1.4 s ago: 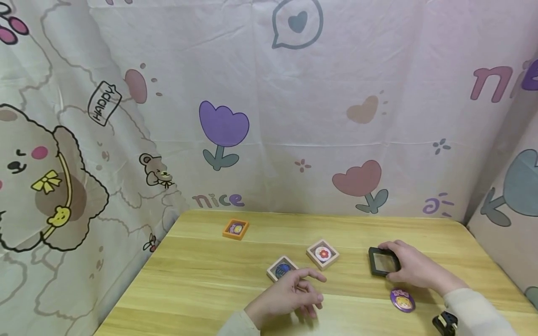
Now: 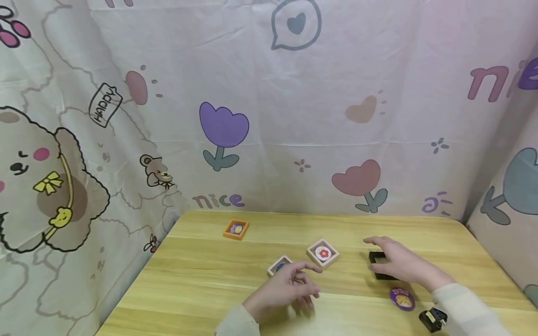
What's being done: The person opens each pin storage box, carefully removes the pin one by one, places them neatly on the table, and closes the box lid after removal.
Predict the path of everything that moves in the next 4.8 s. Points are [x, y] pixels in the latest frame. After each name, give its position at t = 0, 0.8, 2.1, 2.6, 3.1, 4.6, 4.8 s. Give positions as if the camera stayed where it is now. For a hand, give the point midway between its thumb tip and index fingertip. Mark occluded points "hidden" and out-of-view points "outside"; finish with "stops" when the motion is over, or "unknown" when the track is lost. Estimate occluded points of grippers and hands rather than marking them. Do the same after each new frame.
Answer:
pale pink square frame box: [323, 253] [323, 253] [323, 253] [322, 253] [324, 254] [334, 264] [336, 264]
white pin with red flower: [323, 253] [323, 253] [323, 253] [323, 253] [325, 254] [335, 265] [337, 265]
left hand: [317, 284] [316, 260] [307, 251] [309, 256] [310, 259] [321, 265] [320, 264]
right hand: [363, 256] [334, 260] [317, 260] [320, 258] [321, 259] [331, 272] [332, 272]

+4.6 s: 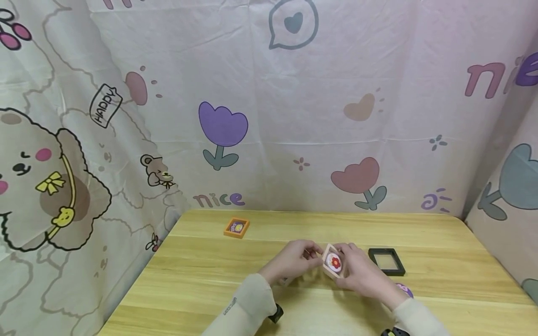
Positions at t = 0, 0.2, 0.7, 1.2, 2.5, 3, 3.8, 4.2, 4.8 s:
pale pink square frame box: [334, 261] [335, 261] [331, 268] [325, 275] [319, 264] [327, 272] [331, 286] [330, 289] [326, 284]
white pin with red flower: [335, 262] [336, 262] [332, 268] [327, 275] [320, 263] [327, 272] [331, 282] hidden hidden
left hand: [320, 262] [319, 261] [318, 256] [313, 268] [309, 262] [317, 273] [321, 285] [320, 287] [316, 283]
right hand: [331, 269] [332, 269] [327, 273] [322, 281] [320, 268] [322, 275] [327, 295] [331, 299] [319, 288]

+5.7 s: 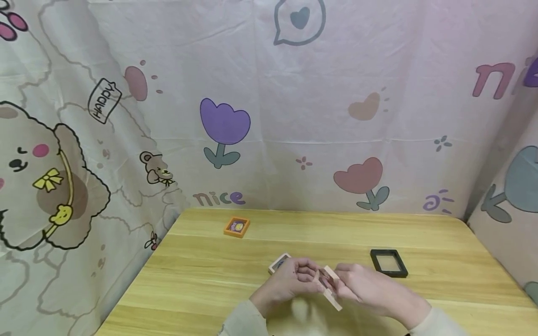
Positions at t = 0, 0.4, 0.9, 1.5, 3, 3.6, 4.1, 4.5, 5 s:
right hand: [331, 292] [321, 278] [320, 273] [321, 272] [328, 264] [332, 260] [333, 256] [332, 256] [327, 259]

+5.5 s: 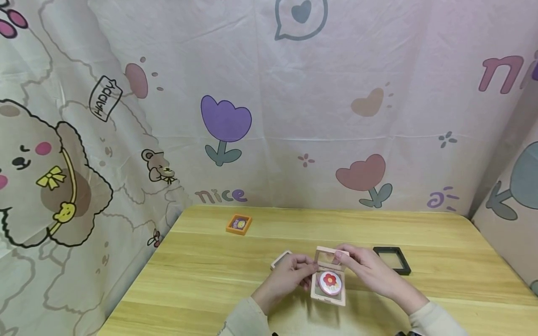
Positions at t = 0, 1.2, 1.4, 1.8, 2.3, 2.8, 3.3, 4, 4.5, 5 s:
pale pink square frame box: [330, 278] [321, 265] [323, 265] [324, 265] [319, 262] [311, 255] [310, 254] [312, 256] [314, 257] [321, 265]
white pin with red flower: [330, 283] [324, 269] [324, 270] [325, 271] [328, 268] [342, 271] [349, 279] [346, 282] stops
left hand: [316, 274] [307, 261] [309, 262] [309, 264] [304, 260] [295, 253] [294, 252] [296, 253] [297, 255] [305, 261]
right hand: [331, 258] [324, 273] [321, 276] [317, 276] [320, 273] [334, 275] [341, 284] [339, 287] [334, 277] [332, 254]

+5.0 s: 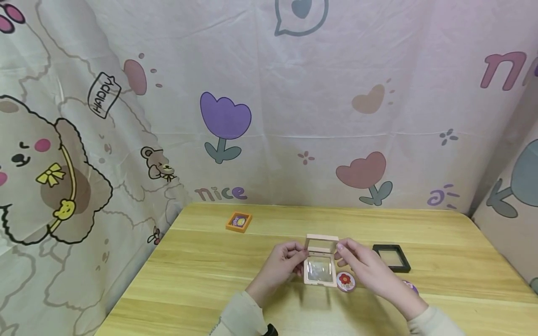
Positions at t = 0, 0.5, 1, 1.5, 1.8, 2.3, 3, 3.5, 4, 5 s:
right hand: [331, 252] [331, 252] [330, 250] [332, 246] [334, 246] [331, 253] [328, 262] [328, 265] [326, 266] [321, 266]

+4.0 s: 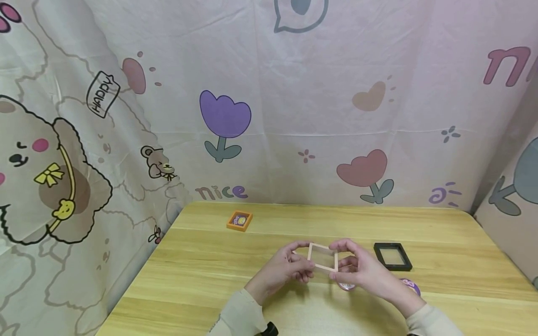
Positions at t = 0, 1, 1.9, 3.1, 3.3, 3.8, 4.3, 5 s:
pale pink square frame box: [323, 258] [327, 260] [336, 246] [344, 249] stops
left hand: [311, 257] [312, 259] [315, 268] [317, 269] [315, 268] [302, 263] [287, 260] [273, 259]
right hand: [327, 265] [322, 265] [332, 250] [339, 254] [336, 253] [329, 249] [316, 251] [292, 265]

